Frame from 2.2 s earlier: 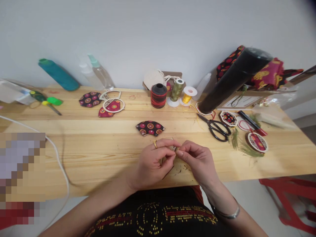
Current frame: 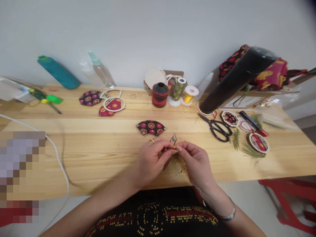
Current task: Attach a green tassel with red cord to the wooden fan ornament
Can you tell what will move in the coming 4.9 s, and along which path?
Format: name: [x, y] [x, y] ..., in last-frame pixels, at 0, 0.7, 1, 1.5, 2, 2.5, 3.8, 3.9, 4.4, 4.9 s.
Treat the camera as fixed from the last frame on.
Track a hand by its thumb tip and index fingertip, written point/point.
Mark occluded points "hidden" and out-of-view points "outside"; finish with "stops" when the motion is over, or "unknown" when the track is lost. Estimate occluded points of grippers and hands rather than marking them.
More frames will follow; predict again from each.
wooden fan-shaped frame: [171, 148] [176, 148] [176, 147] [176, 146] [174, 158] [176, 145] [169, 139] [169, 139] [171, 139] [174, 137]
green tassel with yellow cord: [175, 153] [176, 155] [177, 155] [177, 154] [181, 151] [184, 149] [179, 146] [179, 146] [180, 148] [181, 150]
left hand: [176, 150]/[176, 150] [172, 148]/[175, 152] [173, 148]/[174, 152] [173, 148]/[173, 153] [173, 153]/[177, 153] [168, 137]/[168, 134] [173, 144]/[166, 135] [173, 144]/[166, 135] [174, 145]/[169, 133] [172, 145]/[171, 137]
right hand: [176, 146]/[175, 150] [177, 148]/[178, 152] [178, 147]/[179, 151] [180, 146]/[180, 150] [178, 146]/[179, 148] [186, 143]/[186, 143] [184, 147]/[179, 146] [185, 147]/[178, 145] [182, 145]/[176, 143] [180, 143]/[178, 148]

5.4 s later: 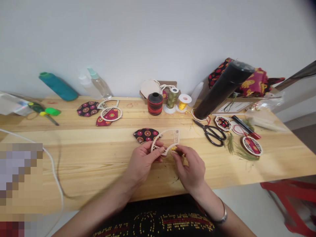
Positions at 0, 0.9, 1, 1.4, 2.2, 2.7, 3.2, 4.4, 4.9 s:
green tassel with yellow cord: [174, 151] [173, 153] [174, 154] [174, 160] [172, 159] [171, 160] [170, 159] stops
left hand: [165, 148]/[163, 145] [165, 148]/[163, 147] [165, 149]/[164, 147] [168, 155]/[166, 143] [168, 152]/[164, 143] stops
right hand: [175, 152]/[174, 148] [174, 153]/[173, 149] [174, 152]/[172, 151] [173, 151]/[171, 153] [172, 153]/[169, 153] stops

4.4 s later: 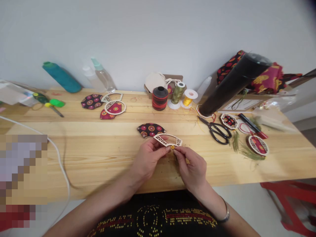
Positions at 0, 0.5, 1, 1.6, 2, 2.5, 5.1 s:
wooden fan-shaped frame: [168, 140] [168, 140] [166, 141] [164, 140] [161, 141] [162, 140] [163, 138]
right hand: [177, 151]/[173, 149] [177, 151]/[173, 151] [179, 148]/[176, 150] [178, 147]/[175, 149] [175, 149]/[171, 150] [176, 149]/[172, 147] [254, 121]/[254, 118]

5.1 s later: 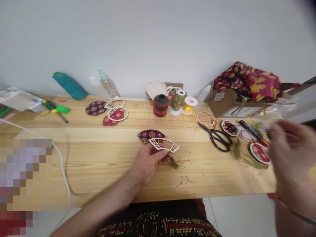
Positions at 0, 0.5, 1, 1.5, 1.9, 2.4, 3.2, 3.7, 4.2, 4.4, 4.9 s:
right hand: [254, 130]/[253, 126] [172, 150]/[169, 152] [173, 148]/[172, 152] [173, 150]/[170, 153] [173, 150]/[169, 153] [173, 150]/[170, 153] [171, 151]/[169, 155] [171, 152]/[169, 156] [171, 152]/[169, 155] [171, 152]/[168, 155] [173, 151]/[170, 154]

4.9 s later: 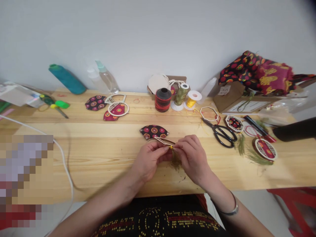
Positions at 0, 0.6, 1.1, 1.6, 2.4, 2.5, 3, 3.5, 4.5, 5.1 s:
wooden fan-shaped frame: [165, 142] [166, 141] [167, 141] [165, 141] [168, 143] [169, 140] [171, 143] [178, 143] [177, 144] [172, 140]
green tassel with yellow cord: [175, 160] [176, 159] [176, 160] [175, 160] [176, 159] [176, 159] [177, 159] [178, 161] [171, 168] [165, 166]
left hand: [172, 147]/[170, 146] [171, 147]/[171, 147] [172, 146]/[170, 148] [172, 148]/[169, 150] [171, 148]/[171, 150] [170, 148]/[170, 151] [170, 147]/[169, 148] [171, 147]/[171, 146] [175, 152]/[176, 155] [170, 147]/[171, 152]
right hand: [177, 146]/[173, 149] [176, 146]/[173, 150] [176, 147]/[172, 151] [177, 146]/[173, 150] [178, 146]/[176, 150] [178, 146]/[176, 150] [180, 143]/[178, 136] [183, 143]/[181, 136] [184, 141]/[184, 134] [188, 142]/[185, 144]

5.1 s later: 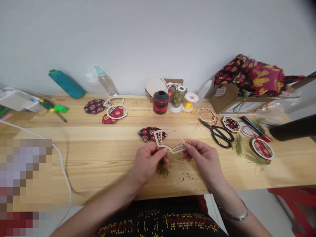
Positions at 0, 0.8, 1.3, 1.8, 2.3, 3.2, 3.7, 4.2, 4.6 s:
wooden fan-shaped frame: [170, 142] [178, 141] [173, 146] [172, 144] [173, 146] [174, 147] [174, 147] [175, 149] [178, 153]
green tassel with yellow cord: [163, 168] [169, 161] [166, 165] [167, 165] [167, 166] [166, 166] [167, 167] [167, 169] [167, 172]
round red ornament with green tassel: [262, 149] [262, 149] [262, 149] [261, 147] [260, 131] [234, 121] [231, 118] [249, 136] [264, 152]
left hand: [168, 149]/[169, 153] [162, 144]/[169, 147] [166, 146]/[167, 147] [165, 144]/[165, 146] [166, 145]/[166, 147] [167, 147]/[167, 148] [167, 146]/[168, 147] [168, 147]/[169, 150] [171, 150]/[171, 155]
right hand: [185, 143]/[183, 145] [193, 142]/[191, 144] [226, 136]/[223, 136] [259, 153]/[256, 154] [310, 115]/[314, 120] [248, 118]/[250, 115] [220, 120]/[238, 113] unknown

